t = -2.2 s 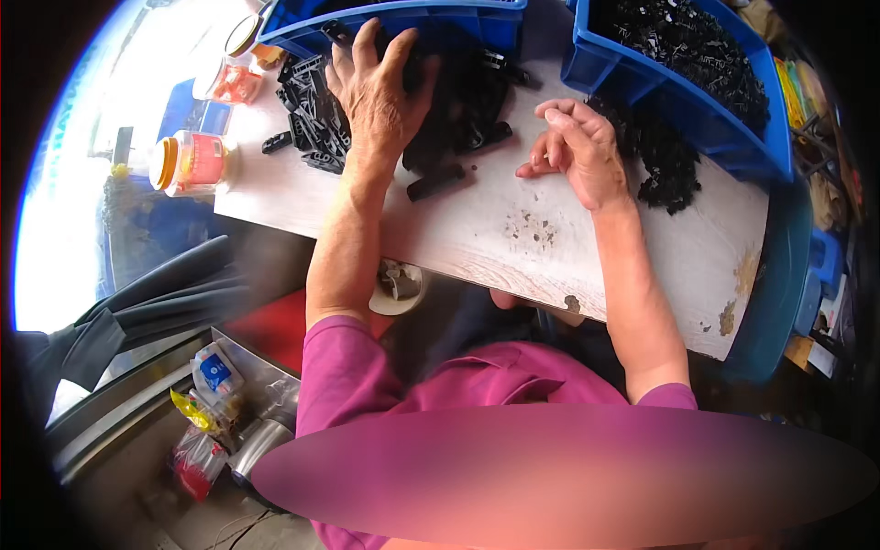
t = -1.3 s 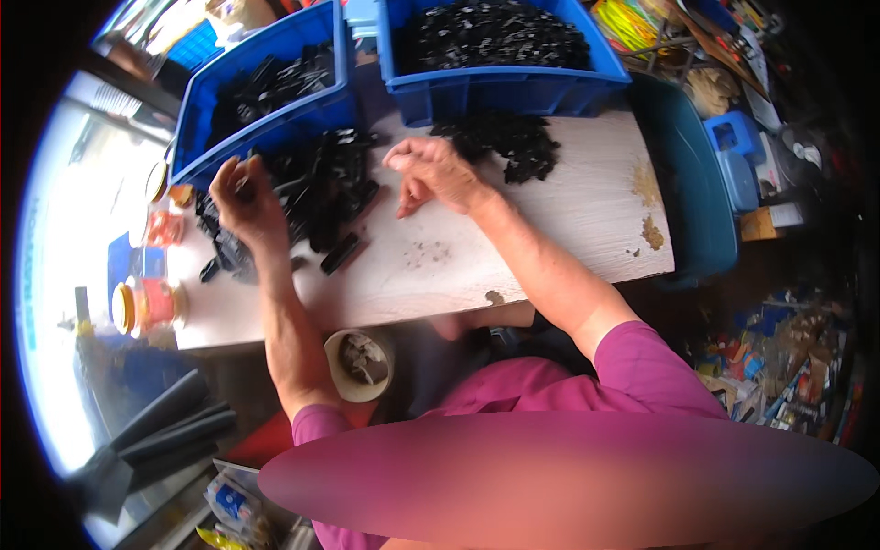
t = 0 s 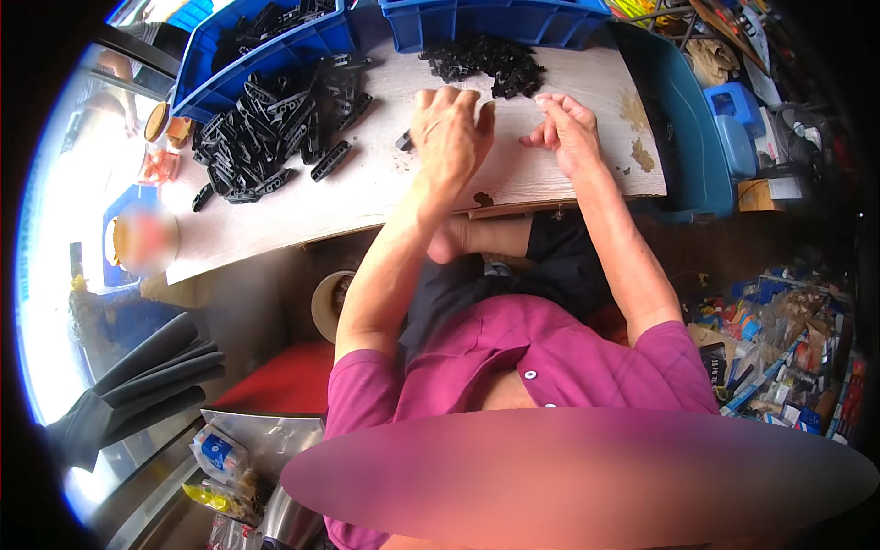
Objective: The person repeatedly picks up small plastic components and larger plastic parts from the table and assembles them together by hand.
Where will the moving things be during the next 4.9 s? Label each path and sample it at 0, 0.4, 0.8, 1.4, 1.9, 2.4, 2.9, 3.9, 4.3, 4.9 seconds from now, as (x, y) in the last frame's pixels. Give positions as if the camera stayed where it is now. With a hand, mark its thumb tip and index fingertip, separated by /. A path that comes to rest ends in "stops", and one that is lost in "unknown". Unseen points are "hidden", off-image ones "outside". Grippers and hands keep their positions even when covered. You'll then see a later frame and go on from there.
long black plastic housing: (406, 140) (425, 138) (425, 138) (425, 138) (425, 138) (425, 138) (425, 138) (501, 130) (520, 128) (520, 125)
small black plastic clip: hidden hidden hidden (513, 97) (515, 95) (524, 95) (520, 110) (529, 107) (521, 120) hidden
left hand: (487, 106)/(476, 97) (488, 99)/(486, 92) (487, 97)/(487, 92) (513, 97)/(511, 96) (519, 96)/(513, 89) (516, 94)/(519, 94) (458, 88)/(456, 80) (498, 139)/(489, 126) (524, 133)/(520, 124) (507, 118)/(506, 119)
right hand: (542, 102)/(538, 102) (536, 102)/(533, 103) (526, 98)/(526, 101) (523, 96)/(516, 96) (528, 94)/(521, 96) (536, 99)/(530, 94) (534, 109)/(532, 109) (547, 111)/(540, 107) (537, 120)/(533, 118) (525, 109)/(526, 124)

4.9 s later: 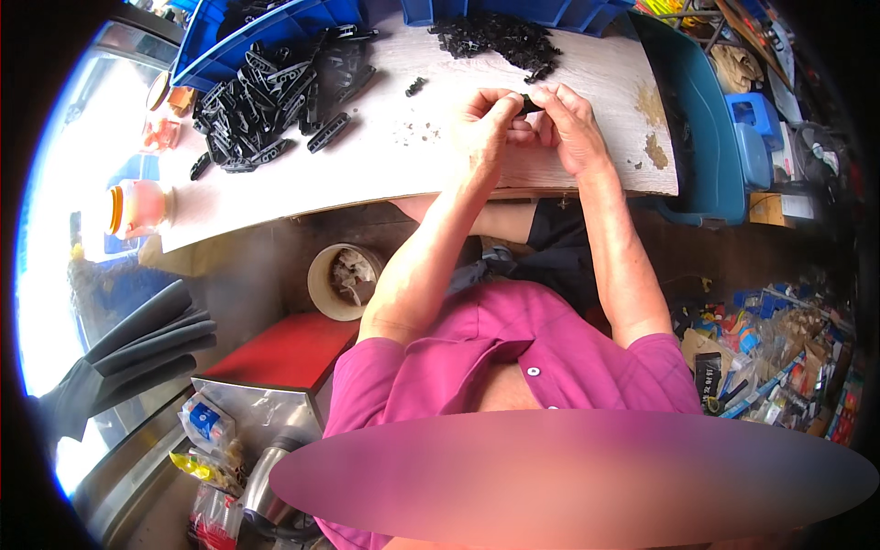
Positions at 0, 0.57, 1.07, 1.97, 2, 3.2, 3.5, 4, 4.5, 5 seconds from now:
long black plastic housing: (527, 104) (552, 89) hidden hidden hidden hidden hidden hidden hidden hidden
long black plastic housing: (329, 132) (329, 132) (329, 132) (329, 132) (329, 132) (484, 130) (485, 122) (495, 121) (515, 109) (671, 106)
small black plastic clip: (415, 87) (448, 91) (477, 97) (504, 112) (502, 111) (494, 105) (496, 110) hidden hidden hidden
left hand: (516, 98)/(516, 99) (431, 93)/(421, 82) (465, 93)/(467, 96) (442, 118)/(434, 108) (416, 124)/(400, 108) (496, 132)/(492, 119) (503, 125)/(500, 117) (480, 113)/(485, 113) (488, 102)/(488, 100) (525, 81)/(528, 78)
right hand: (536, 91)/(536, 107) (569, 85)/(571, 115) (546, 87)/(540, 80) (519, 108)/(515, 105) (522, 107)/(518, 104) (516, 105)/(510, 102) (515, 110)/(512, 106) (504, 104)/(506, 115) (528, 100)/(524, 113) (637, 100)/(632, 105)

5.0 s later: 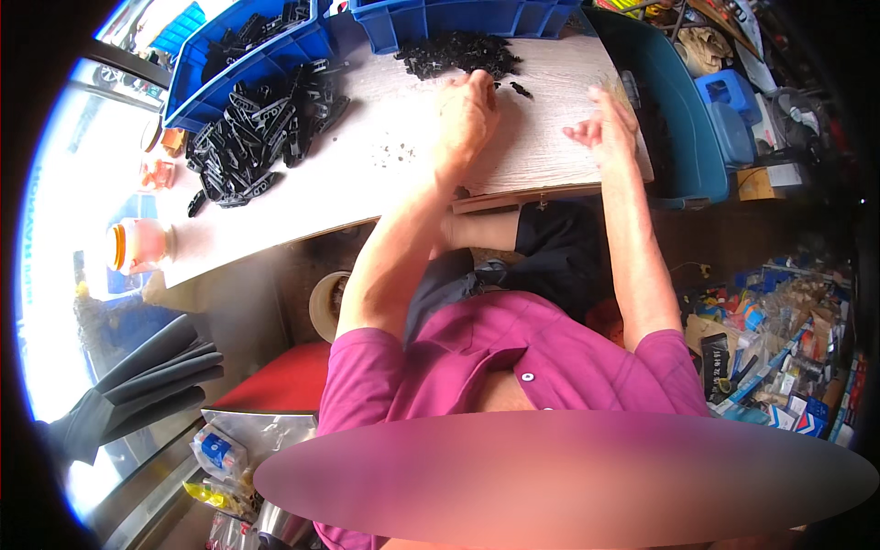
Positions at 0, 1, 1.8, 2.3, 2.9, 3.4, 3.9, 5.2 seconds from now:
long black plastic housing: hidden hidden (388, 134) (440, 142) (481, 129) (489, 130) (488, 135) (477, 124)
left hand: (488, 92)/(491, 89) (308, 132)/(288, 128) (391, 141)/(378, 130) (428, 149)/(422, 134) (490, 134)/(486, 122) (481, 120)/(481, 122) (477, 125)/(480, 127) (353, 119)/(342, 108)
right hand: (598, 92)/(595, 98) (518, 112)/(516, 111) (523, 107)/(520, 106) (523, 110)/(521, 111) (509, 115)/(506, 113) (499, 118)/(498, 118) (491, 121)/(497, 139) (535, 91)/(537, 96)

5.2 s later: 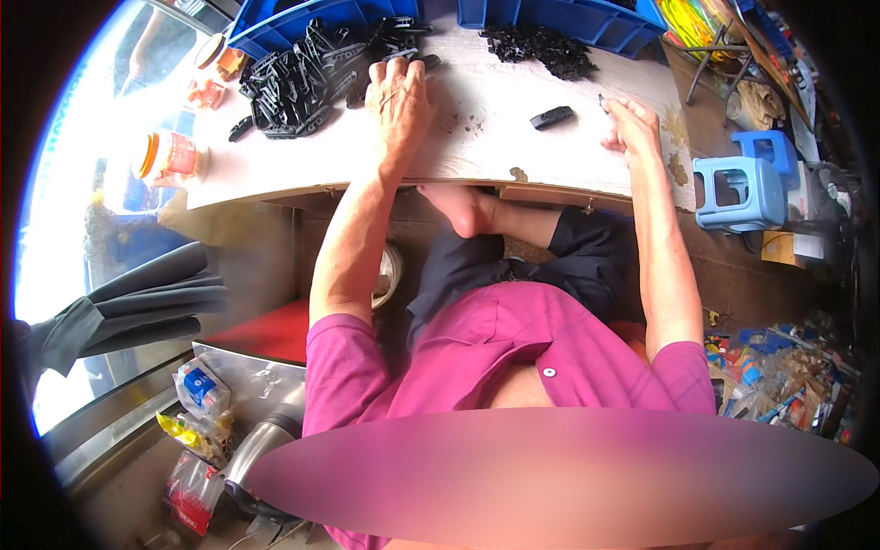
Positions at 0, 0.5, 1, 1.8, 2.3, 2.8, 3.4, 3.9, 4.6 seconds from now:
long black plastic housing: (428, 63) (460, 73) (456, 81) (456, 81) (456, 81) (463, 80) (520, 125) (536, 127) (532, 124)
small black plastic clip: (602, 102) (600, 110) (572, 120) (538, 122) (533, 131) (534, 124) (535, 116) hidden hidden
left hand: (427, 82)/(420, 68) (457, 83)/(456, 67) (503, 108)/(505, 102) (532, 114)/(534, 116) (532, 114)/(529, 121) (460, 86)/(451, 86) (534, 133)/(531, 120) (528, 117)/(531, 122) (521, 119)/(521, 118)
right hand: (606, 102)/(606, 108) (605, 110)/(606, 116) (577, 115)/(577, 120) (547, 128)/(542, 124) (544, 127)/(539, 125) (560, 123)/(557, 121) (552, 115)/(550, 111) (547, 122)/(546, 118) (547, 117)/(543, 133)

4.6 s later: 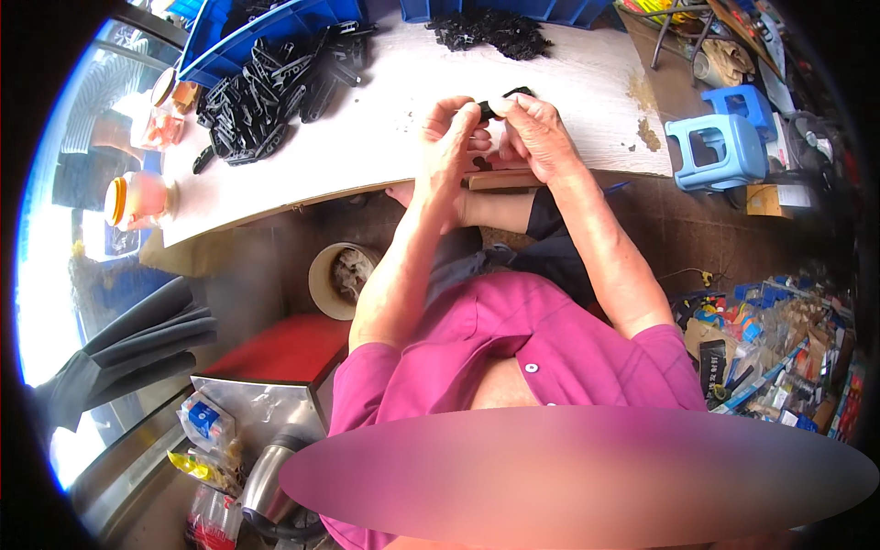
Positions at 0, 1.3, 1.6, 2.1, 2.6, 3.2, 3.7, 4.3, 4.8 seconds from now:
long black plastic housing: (487, 110) (522, 112) stops
small black plastic clip: hidden hidden (549, 59) (543, 61) (546, 67) (538, 71) (550, 76) (529, 74) (526, 77)
left hand: (474, 107)/(475, 105) (501, 94)/(491, 84) (496, 93)/(487, 85) (496, 93)/(487, 86) (507, 75)/(510, 55) (520, 78)/(526, 62) (537, 78)/(536, 71) (465, 67)/(453, 54) (354, 109)/(350, 85)
right hand: (501, 101)/(500, 118) (546, 57)/(554, 57) (552, 59)/(553, 65) (553, 61)/(551, 72) (559, 59)/(554, 79) (547, 56)/(557, 84) (552, 55)/(553, 80) (544, 72)/(541, 79) (540, 73)/(539, 80)

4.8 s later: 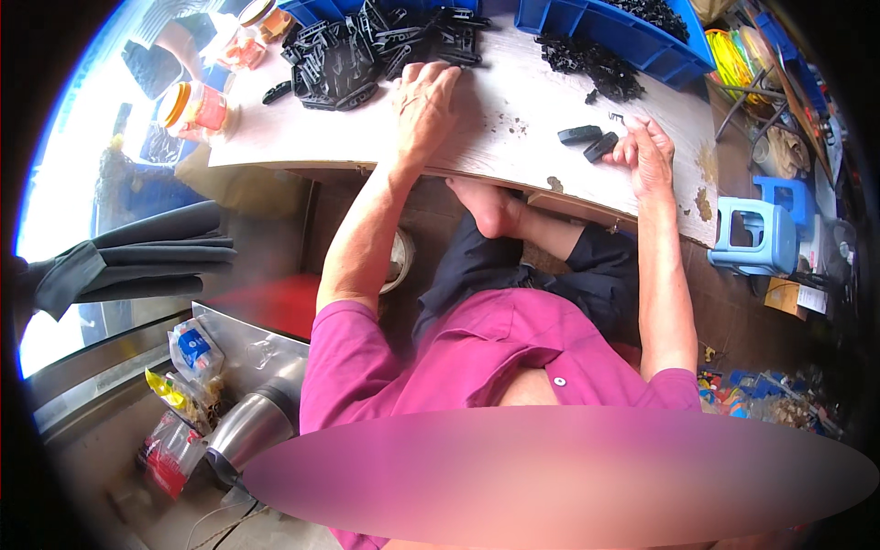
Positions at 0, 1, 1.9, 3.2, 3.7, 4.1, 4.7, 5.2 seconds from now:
long black plastic housing: hidden (474, 91) (509, 121) (585, 137) (590, 138) (587, 133) hidden hidden
small black plastic clip: (616, 118) (618, 115) (610, 124) (595, 128) hidden hidden hidden hidden
left hand: (449, 92)/(453, 68) (479, 100)/(465, 89) (515, 131)/(513, 102) (594, 142)/(593, 137) (579, 134)/(578, 133) (574, 134)/(571, 125) (595, 104)/(585, 92) (582, 87)/(578, 79)
right hand: (630, 119)/(626, 124) (633, 122)/(628, 123) (625, 135)/(621, 131) (606, 139)/(603, 137) (597, 136)/(596, 156) (603, 135)/(599, 152) (629, 128)/(628, 135) (626, 126)/(624, 130)

